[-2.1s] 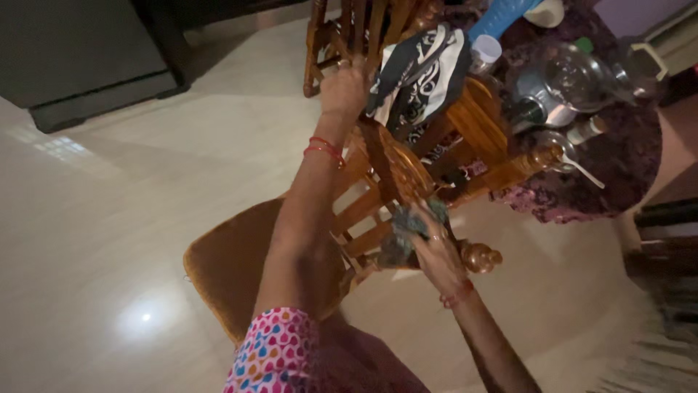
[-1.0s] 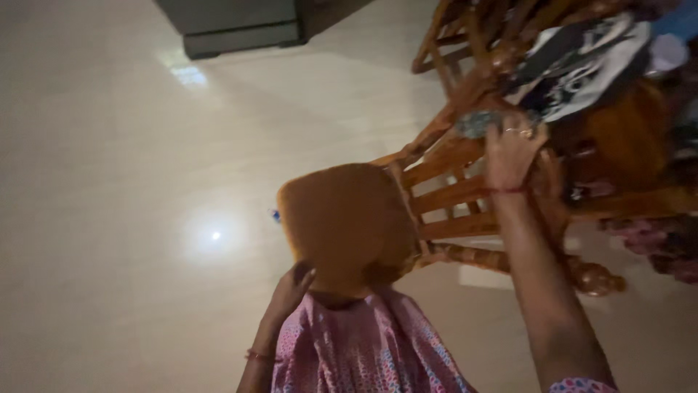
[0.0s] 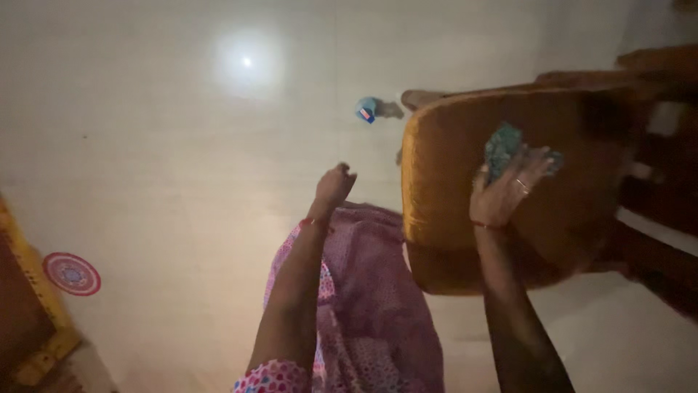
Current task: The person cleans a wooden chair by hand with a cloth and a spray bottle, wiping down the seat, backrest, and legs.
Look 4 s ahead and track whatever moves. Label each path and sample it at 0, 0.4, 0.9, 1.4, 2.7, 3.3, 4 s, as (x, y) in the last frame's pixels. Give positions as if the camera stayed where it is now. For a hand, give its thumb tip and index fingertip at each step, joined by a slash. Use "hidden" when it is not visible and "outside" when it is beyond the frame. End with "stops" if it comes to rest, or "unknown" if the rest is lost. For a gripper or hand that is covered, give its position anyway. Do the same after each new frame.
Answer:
green patterned cloth: (509, 152) (475, 162) (464, 178) (426, 264) outside hidden hidden
blue spray bottle: (368, 110) (368, 110) (311, 141) (345, 230) outside outside outside
left hand: (354, 175)/(346, 169) (327, 112)/(307, 114) (312, 158)/(310, 158) (338, 244)/(333, 218) outside outside outside
right hand: (490, 164)/(528, 147) (450, 185)/(490, 161) (446, 201)/(481, 172) (428, 265)/(433, 245) outside outside outside

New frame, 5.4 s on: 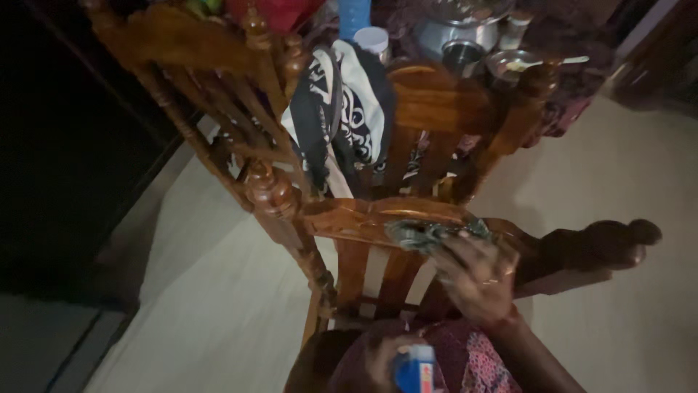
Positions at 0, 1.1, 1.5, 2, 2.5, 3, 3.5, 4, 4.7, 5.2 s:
green patterned cloth: (431, 235) (466, 268) (454, 271) (423, 249) (412, 242) (410, 236) (421, 235) (423, 321) (424, 328) (422, 336)
blue spray bottle: (414, 369) (383, 304) (380, 285) (356, 315) (374, 312) (360, 321) (364, 314) (376, 286) (397, 282) (405, 284)
left hand: (423, 372)/(410, 346) (405, 332)/(381, 276) (403, 309)/(380, 262) (377, 331)/(361, 290) (395, 331)/(379, 284) (381, 340)/(364, 294) (388, 332)/(366, 284) (394, 307)/(382, 268) (416, 302)/(403, 272) (423, 306)/(408, 274)
right hand: (443, 265)/(444, 254) (472, 286)/(479, 279) (454, 294)/(460, 284) (417, 257)/(419, 250) (405, 262)/(405, 245) (403, 271)/(394, 251) (415, 264)/(409, 246) (435, 335)/(431, 316) (439, 344)/(437, 330) (432, 353)/(437, 341)

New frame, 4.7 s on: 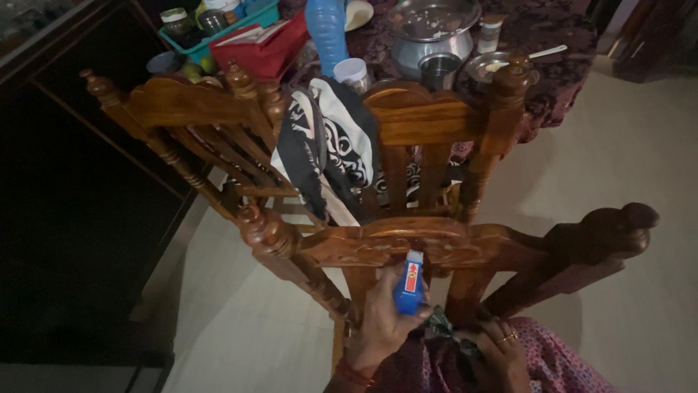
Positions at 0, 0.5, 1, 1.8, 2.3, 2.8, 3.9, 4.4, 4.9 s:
green patterned cloth: (448, 331) (449, 340) (459, 285) (440, 259) (442, 252) (453, 265) (436, 276) (418, 268) (408, 276)
blue spray bottle: (410, 285) (418, 286) (379, 322) (357, 336) (344, 340) (348, 344) (345, 342) (341, 319) (345, 318)
left hand: (431, 302)/(415, 274) (439, 306)/(420, 276) (402, 337)/(382, 294) (375, 354)/(363, 304) (362, 345)/(349, 308) (366, 351)/(353, 310) (363, 360)/(350, 309) (354, 339)/(345, 289) (362, 333)/(350, 290)
right hand: (466, 346)/(462, 330) (462, 356)/(465, 342) (471, 297)/(473, 282) (451, 272)/(442, 247) (443, 264)/(444, 252) (434, 284)/(418, 272) (418, 308)/(405, 282) (399, 297)/(386, 272) (402, 300)/(394, 278)

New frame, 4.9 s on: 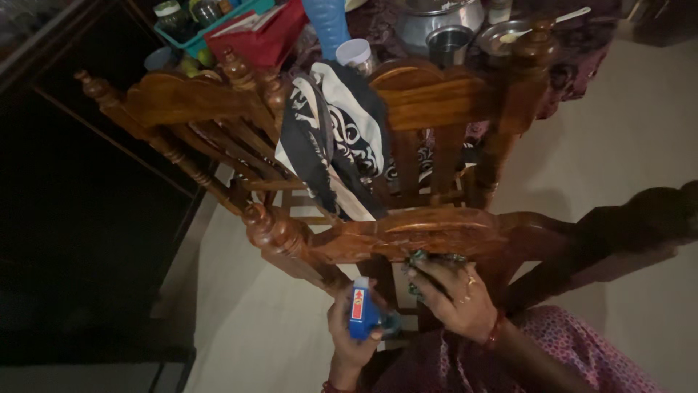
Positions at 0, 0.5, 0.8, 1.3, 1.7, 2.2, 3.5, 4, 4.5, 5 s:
green patterned cloth: (429, 265) (452, 270) (430, 266) (466, 285) (471, 250) (484, 224) (506, 220) (497, 225) (496, 222) (444, 224)
blue spray bottle: (364, 311) (368, 314) (361, 313) (380, 302) (378, 307) (381, 306) (384, 311) (386, 316) (378, 320) (377, 327)
left hand: (383, 326)/(368, 281) (386, 323)/(370, 282) (378, 330)/(361, 279) (398, 318)/(379, 277) (395, 323)/(382, 285) (396, 323)/(385, 281) (399, 327)/(388, 289) (399, 330)/(387, 288) (392, 338)/(384, 294) (392, 348)/(377, 296)
right hand: (423, 290)/(414, 268) (429, 297)/(422, 277) (415, 294)/(409, 270) (464, 291)/(473, 273) (464, 254)/(445, 237) (464, 245)/(461, 238) (471, 242)/(478, 240) (455, 258)/(458, 248) (462, 258)/(452, 244) (418, 271)/(410, 250)

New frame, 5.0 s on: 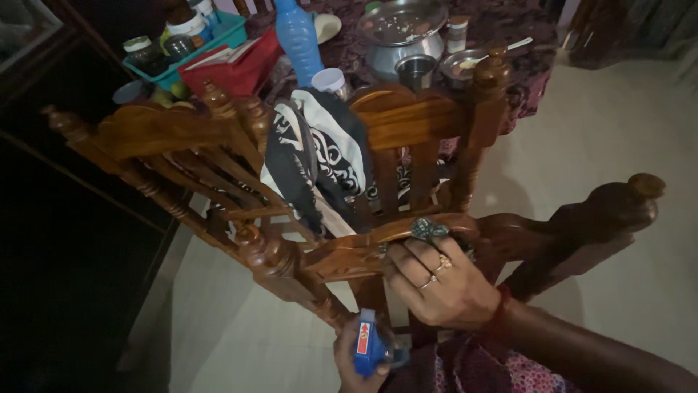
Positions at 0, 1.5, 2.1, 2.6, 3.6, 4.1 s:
green patterned cloth: (423, 234) (446, 245) (449, 248) (466, 247) (466, 261) (472, 249)
blue spray bottle: (370, 345) (394, 344) (394, 344) (386, 349) (386, 345) (399, 351)
left hand: (386, 364)/(366, 314) (414, 357)/(394, 315) (411, 358)/(394, 316) (403, 366)/(388, 322) (401, 361)/(384, 318) (414, 363)/(400, 321)
right hand: (404, 282)/(395, 261) (420, 279)/(411, 252) (415, 287)/(410, 265) (426, 276)/(426, 262) (439, 283)/(440, 272) (445, 276)/(447, 265)

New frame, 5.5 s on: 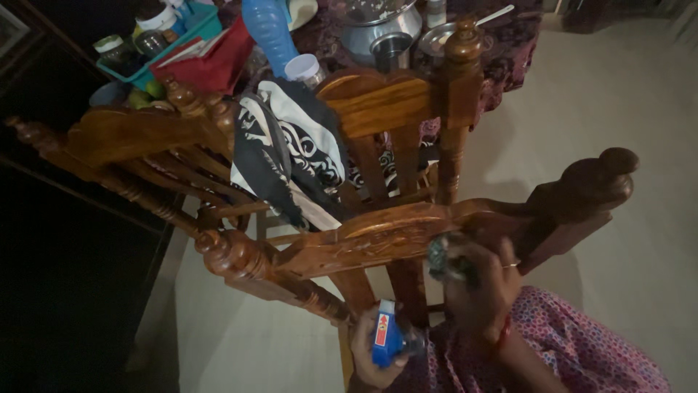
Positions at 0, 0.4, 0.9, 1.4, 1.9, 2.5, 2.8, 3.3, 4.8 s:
green patterned cloth: (447, 258) (418, 274) (442, 269) (441, 273) (485, 218) (471, 219) (482, 229) (358, 229) (381, 285)
blue spray bottle: (388, 335) (386, 330) (388, 334) (391, 330) (397, 325) (410, 327) (407, 328) (378, 326) (350, 345)
left hand: (404, 350)/(389, 303) (402, 349)/(386, 302) (404, 349)/(388, 310) (407, 344)/(393, 305) (418, 341)/(400, 301) (429, 344)/(410, 301) (426, 347)/(406, 304) (399, 342)/(372, 301) (365, 357)/(345, 318)
right hand: (444, 257)/(453, 247) (424, 275)/(427, 260) (441, 268)/(439, 263) (432, 291)/(430, 281) (455, 230)/(448, 211) (452, 233)/(444, 213) (462, 236)/(478, 229) (324, 251)/(327, 234) (366, 297)/(365, 286)

